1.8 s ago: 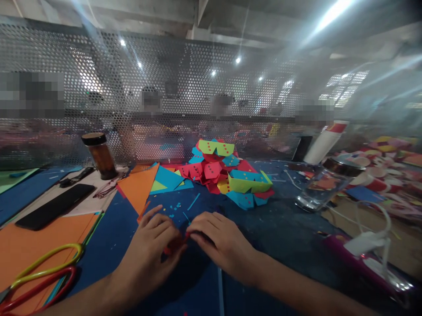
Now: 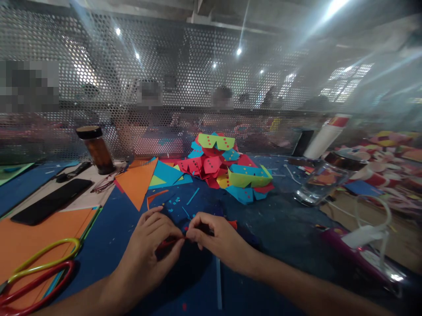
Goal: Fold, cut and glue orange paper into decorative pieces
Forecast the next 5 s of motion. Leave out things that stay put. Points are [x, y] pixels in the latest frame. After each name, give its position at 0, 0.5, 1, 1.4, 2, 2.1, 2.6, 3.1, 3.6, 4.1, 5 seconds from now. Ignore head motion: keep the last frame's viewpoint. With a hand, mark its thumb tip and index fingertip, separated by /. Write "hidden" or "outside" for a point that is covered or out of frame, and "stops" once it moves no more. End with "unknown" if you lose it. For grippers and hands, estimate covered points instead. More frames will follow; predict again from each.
orange paper glasses with blue dots: [166, 243] [166, 244] [163, 244] [165, 243] [166, 242] [166, 243] [167, 242] [168, 242] [174, 230] [171, 234] [164, 228]
left hand: [180, 236]/[184, 242] [182, 235]/[184, 241] [179, 232]/[180, 236] [178, 234]/[184, 237] [179, 234]/[184, 239] [178, 235]/[184, 240] [179, 235]/[184, 241] [179, 237]/[183, 242] [172, 228]/[180, 229] [169, 222]/[178, 224] [150, 191]/[153, 193]
right hand: [184, 232]/[190, 237] [185, 230]/[189, 238] [189, 235]/[185, 232] [188, 236]/[187, 233] [188, 237]/[188, 235] [190, 238]/[188, 236] [189, 239]/[189, 239] [187, 238]/[189, 241] [192, 224]/[195, 231] [192, 222]/[194, 229] [194, 218]/[197, 224]

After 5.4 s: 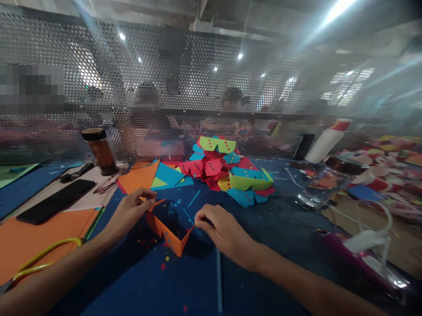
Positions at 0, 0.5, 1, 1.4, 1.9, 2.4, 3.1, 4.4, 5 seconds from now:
orange paper glasses with blue dots: [167, 233] [166, 237] [166, 238] [166, 238] [162, 253] [162, 266] [154, 277] [138, 280] [138, 282]
left hand: [156, 199]/[156, 197] [155, 206]/[159, 200] [158, 205]/[159, 201] [158, 207]/[160, 202] [158, 212]/[163, 204] [164, 215]/[168, 209] [166, 219]/[170, 215] [168, 219]/[167, 224] [168, 220]/[168, 225]
right hand: [195, 221]/[197, 226] [195, 223]/[197, 228] [195, 223]/[197, 228] [195, 224]/[197, 228] [194, 213]/[194, 218] [172, 212]/[169, 210] [173, 215]/[175, 213] [172, 217]/[173, 217] [173, 217]/[174, 221]

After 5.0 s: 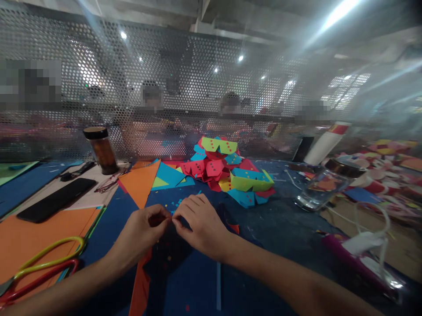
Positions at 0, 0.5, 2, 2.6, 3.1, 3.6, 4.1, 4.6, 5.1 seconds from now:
orange paper glasses with blue dots: [142, 281] [142, 281] [140, 282] [140, 284] [140, 285] [140, 285] [137, 284] [136, 282] [136, 264]
left hand: [170, 219]/[170, 225] [171, 218]/[170, 224] [171, 215]/[170, 222] [171, 217]/[172, 223] [170, 219]/[172, 221] [170, 219]/[171, 221] [169, 216]/[170, 217] [168, 215]/[168, 216] [161, 206]/[160, 206]
right hand: [176, 217]/[177, 220] [175, 221]/[175, 221] [174, 220]/[177, 218] [176, 220]/[176, 220] [176, 219]/[175, 221] [174, 220]/[176, 221] [176, 217]/[174, 218] [178, 212]/[173, 215] [153, 293]/[159, 271]

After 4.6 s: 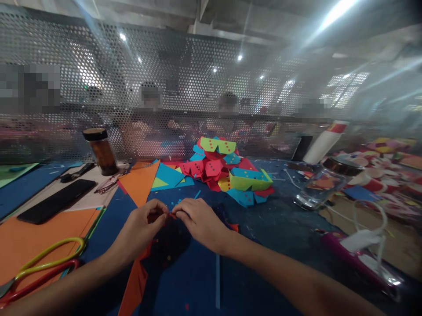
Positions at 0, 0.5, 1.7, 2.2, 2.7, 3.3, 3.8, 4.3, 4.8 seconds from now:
orange paper glasses with blue dots: [136, 281] [136, 264] [159, 226] [161, 216] [225, 147] [234, 134] [228, 137] hidden hidden
left hand: [167, 215]/[167, 216] [161, 206]/[160, 206] [155, 191]/[155, 196] [143, 184]/[150, 187] [147, 188]/[152, 191] [149, 188]/[154, 191] [149, 188]/[155, 191] [149, 188]/[155, 192] [156, 197]/[157, 195]
right hand: [177, 212]/[172, 215] [152, 292]/[158, 270] [199, 221]/[178, 217] [187, 210]/[185, 211] [252, 141]/[247, 144] [251, 133]/[250, 130] [240, 136]/[240, 134] [238, 130]/[240, 127] [226, 146]/[222, 146]

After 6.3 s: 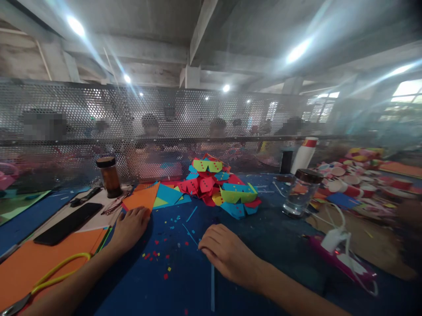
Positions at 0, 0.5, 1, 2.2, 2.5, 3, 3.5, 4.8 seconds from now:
left hand: [149, 219]/[147, 210] [148, 218]/[146, 209] [146, 216]/[144, 208] [148, 215]/[148, 214] [148, 216]/[148, 213] [148, 215]/[149, 212] [147, 216]/[149, 213] [136, 200]/[136, 201]
right hand: [204, 249]/[200, 252] [205, 248]/[200, 252] [204, 249]/[200, 251] [228, 160]/[228, 159] unknown

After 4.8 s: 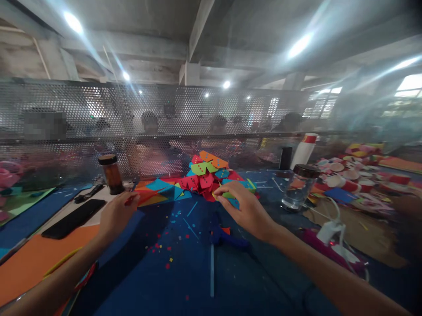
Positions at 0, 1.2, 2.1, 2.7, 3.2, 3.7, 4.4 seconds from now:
orange paper triangle: [142, 194] [156, 242] [163, 249] stops
dark blue glue gun: [224, 237] [224, 237] [217, 235] [229, 242] [262, 248] stops
left hand: [137, 196]/[137, 197] [127, 256]/[135, 253] [127, 274]/[135, 270] [126, 274]/[135, 268] [125, 275]/[133, 269] [127, 280]/[136, 271] [129, 270]/[142, 266]
right hand: [220, 196]/[215, 196] [184, 254]/[183, 249] [209, 241]/[211, 238] [239, 248]/[238, 244] [273, 259]/[275, 258] [197, 274]/[197, 260] [187, 264]/[188, 270]

